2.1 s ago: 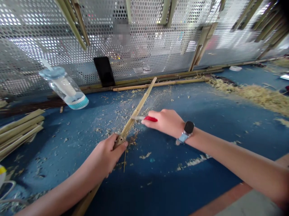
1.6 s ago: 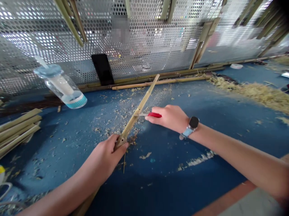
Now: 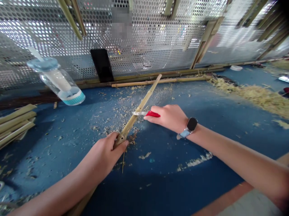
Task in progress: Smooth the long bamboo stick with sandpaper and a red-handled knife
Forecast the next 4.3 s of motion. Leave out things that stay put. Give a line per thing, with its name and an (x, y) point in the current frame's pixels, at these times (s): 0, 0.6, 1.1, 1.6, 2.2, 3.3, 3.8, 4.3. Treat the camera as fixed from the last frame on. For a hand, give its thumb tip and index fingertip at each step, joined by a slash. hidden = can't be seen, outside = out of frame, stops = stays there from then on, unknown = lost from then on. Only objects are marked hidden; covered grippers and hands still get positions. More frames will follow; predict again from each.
red-handled knife: (149, 113) (152, 112) (142, 127) (151, 111) (148, 114) (157, 98) (150, 104) (150, 108)
right hand: (141, 122)/(153, 121) (143, 120)/(154, 118) (141, 125)/(151, 122) (144, 118)/(155, 117) (145, 117)/(154, 115) (148, 108)/(157, 107) (150, 103)/(158, 104) (148, 105)/(157, 106)

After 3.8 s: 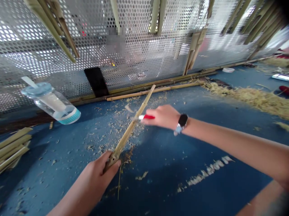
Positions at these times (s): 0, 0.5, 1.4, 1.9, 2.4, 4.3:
red-handled knife: (146, 117) (146, 121) (146, 121) (143, 118) (152, 111) (151, 117)
left hand: (121, 159)/(115, 166) (121, 159)/(116, 165) (120, 159)/(113, 165) (120, 158)/(113, 163) (119, 158)/(114, 164) (117, 166)/(118, 153)
right hand: (145, 117)/(154, 115) (144, 119)/(154, 117) (143, 122)/(153, 121) (142, 115)/(152, 114) (146, 114)/(156, 116) (148, 115)/(160, 118)

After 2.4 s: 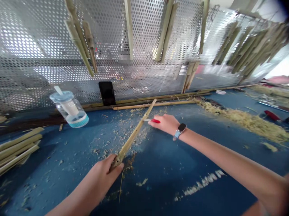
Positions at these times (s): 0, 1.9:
left hand: (122, 162)/(117, 168) (120, 168)/(120, 158)

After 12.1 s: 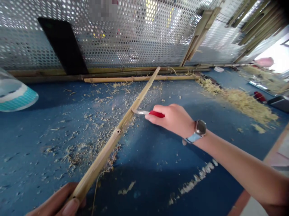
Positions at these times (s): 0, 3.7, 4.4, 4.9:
red-handled knife: (152, 113) (144, 119) (144, 122) (155, 109)
right hand: (143, 119)/(161, 124) (139, 121)/(153, 123) (141, 119)/(154, 122) (149, 109)/(161, 114)

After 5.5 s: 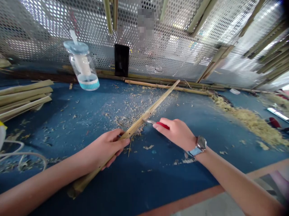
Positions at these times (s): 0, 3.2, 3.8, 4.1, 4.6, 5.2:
red-handled knife: (158, 124) (151, 132) (149, 134) (155, 123) stops
left hand: (130, 139)/(122, 147) (129, 143)/(123, 152) (130, 142)/(123, 154) (131, 142)/(123, 153) (128, 146)/(119, 156) (127, 146)/(119, 157)
right hand: (151, 126)/(162, 133) (147, 132)/(160, 136) (143, 137)/(158, 140) (146, 131)/(160, 136) (148, 129)/(161, 136) (148, 126)/(160, 133)

